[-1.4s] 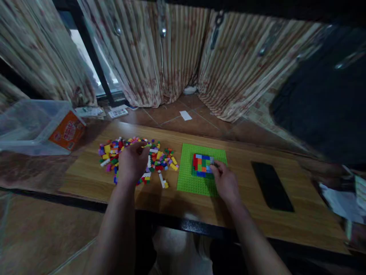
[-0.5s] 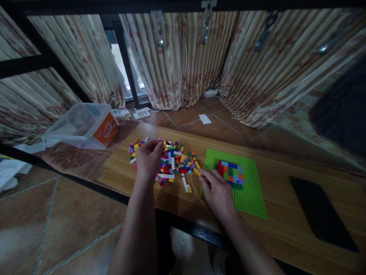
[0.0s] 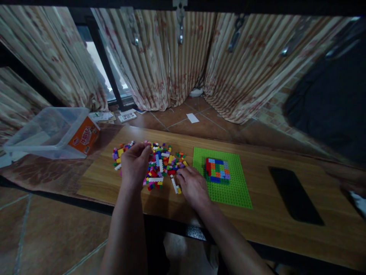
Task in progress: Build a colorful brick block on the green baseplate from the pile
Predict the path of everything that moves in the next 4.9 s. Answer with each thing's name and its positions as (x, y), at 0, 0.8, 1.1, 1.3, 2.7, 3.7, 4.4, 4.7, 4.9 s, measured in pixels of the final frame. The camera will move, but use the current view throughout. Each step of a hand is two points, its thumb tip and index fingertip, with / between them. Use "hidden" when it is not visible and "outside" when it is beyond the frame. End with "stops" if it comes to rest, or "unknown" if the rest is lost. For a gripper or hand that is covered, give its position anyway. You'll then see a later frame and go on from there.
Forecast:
left hand: (153, 146)/(153, 149) (160, 149)/(160, 149) (161, 149)/(161, 149) (160, 150)/(161, 150) (162, 151)/(163, 151) (171, 157)/(176, 156) (113, 164)/(117, 159) (127, 171)/(132, 160) (130, 169)/(134, 161)
right hand: (179, 175)/(176, 177) (228, 176)/(226, 175) (226, 176)/(223, 176) (225, 176)/(224, 176) (223, 172)/(226, 173) (221, 168)/(225, 166) (218, 171)/(223, 164) stops

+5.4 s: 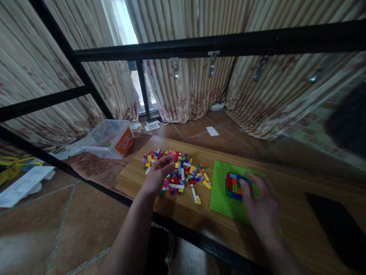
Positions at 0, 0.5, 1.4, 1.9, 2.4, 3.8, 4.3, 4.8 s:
long yellow brick: hidden (228, 186) (258, 184) (257, 196) (250, 198) stops
left hand: (178, 165)/(177, 158) (228, 183)/(226, 181) (212, 173)/(216, 174) (191, 161)/(191, 162) (183, 160)/(181, 161) (244, 198)/(243, 200) (242, 196)/(243, 201) (241, 195)/(244, 201)
right hand: (243, 182)/(245, 175) (226, 189)/(223, 181) (255, 186)/(259, 176) (257, 199)/(255, 194) (252, 201)/(251, 194) (257, 194)/(257, 200) stops

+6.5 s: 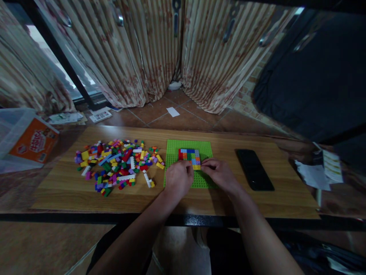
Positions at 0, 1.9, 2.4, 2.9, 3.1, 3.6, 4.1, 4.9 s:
left hand: (189, 167)/(191, 172) (134, 139)/(136, 144) (104, 140)/(107, 141) (100, 142)/(104, 143) (100, 142)/(103, 142) (101, 142)/(103, 142) (106, 142)/(107, 143) (151, 155)/(154, 160)

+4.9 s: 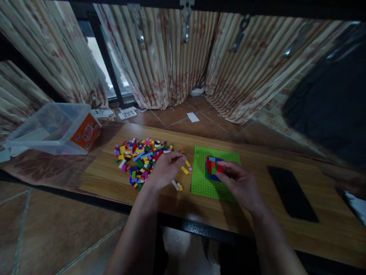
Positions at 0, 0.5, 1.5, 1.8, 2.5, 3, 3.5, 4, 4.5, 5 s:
red brick: (220, 168) (216, 176) stops
left hand: (187, 158)/(188, 164) (210, 180)/(215, 180) (215, 179)/(218, 180) (213, 178)/(215, 180) (213, 176)/(215, 182) (212, 177)/(214, 182) (191, 157)/(194, 161) (137, 139)/(138, 139) (114, 142)/(114, 144) (99, 146)/(97, 148)
right hand: (217, 174)/(216, 166) (215, 178)/(214, 177) (227, 175)/(225, 177) (226, 174)/(224, 175) (223, 173)/(222, 175) (224, 173)/(222, 176) (230, 166)/(228, 169) (201, 178)/(199, 180) (181, 179)/(178, 179) (168, 173)/(165, 171)

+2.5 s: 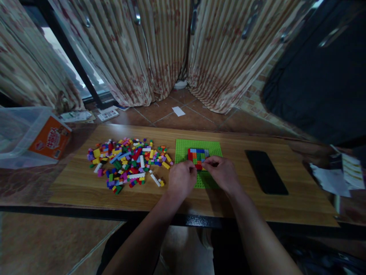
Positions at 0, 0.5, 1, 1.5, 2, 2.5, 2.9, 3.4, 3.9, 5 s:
left hand: (193, 168)/(196, 173) (193, 168)/(195, 174) (168, 152)/(172, 156) (103, 140)/(106, 141) (78, 147)/(77, 149) (59, 154)/(58, 156) (53, 158)/(49, 160) (57, 159)/(52, 158) (68, 154)/(63, 154) (91, 146)/(89, 145)
right hand: (203, 163)/(202, 165) (203, 163)/(202, 166) (207, 156)/(206, 159) (179, 172)/(178, 174) (160, 175)/(158, 176) (145, 171)/(143, 171) (109, 169)/(115, 167) (116, 165)/(121, 166) (143, 172)/(146, 172) (131, 171)/(131, 173)

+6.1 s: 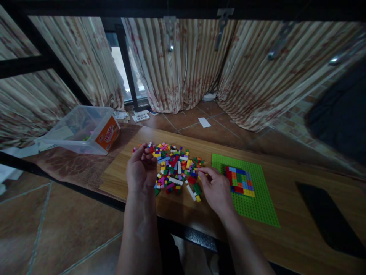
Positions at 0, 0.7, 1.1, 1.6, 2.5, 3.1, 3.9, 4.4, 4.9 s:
yellow brick: hidden hidden hidden hidden hidden hidden (204, 170) (218, 163) (215, 165)
left hand: (146, 146)/(145, 146) (135, 149)/(134, 147) (121, 152)/(119, 151) (114, 154)/(111, 153) (110, 156)/(107, 154) (137, 151)/(135, 146) (200, 161)/(200, 157) (218, 165)/(215, 165) (216, 168)/(214, 162)
right hand: (201, 172)/(196, 172) (176, 168)/(171, 163) (175, 169)/(171, 168) (147, 155)/(147, 154) (141, 157)/(139, 153) (149, 162)/(144, 161) (203, 175)/(205, 168) (218, 169)/(219, 161) (222, 166)/(217, 160)

